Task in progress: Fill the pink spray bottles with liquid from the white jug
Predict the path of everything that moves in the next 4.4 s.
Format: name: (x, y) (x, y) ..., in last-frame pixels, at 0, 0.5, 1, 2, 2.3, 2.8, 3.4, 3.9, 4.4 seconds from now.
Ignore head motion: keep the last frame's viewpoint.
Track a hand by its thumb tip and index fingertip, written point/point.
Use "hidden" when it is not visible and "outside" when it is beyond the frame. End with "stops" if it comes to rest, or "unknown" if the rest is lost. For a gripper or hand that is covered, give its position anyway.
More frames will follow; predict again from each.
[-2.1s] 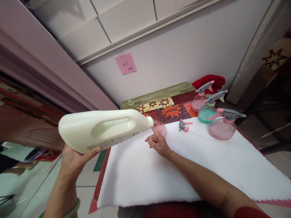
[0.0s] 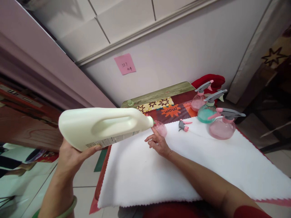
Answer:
white plastic jug: hidden (103, 127) (104, 126) (105, 123) (105, 122) (105, 121) (105, 119) (106, 118) hidden
right hand: (148, 142)/(146, 131) (148, 142)/(150, 126) stops

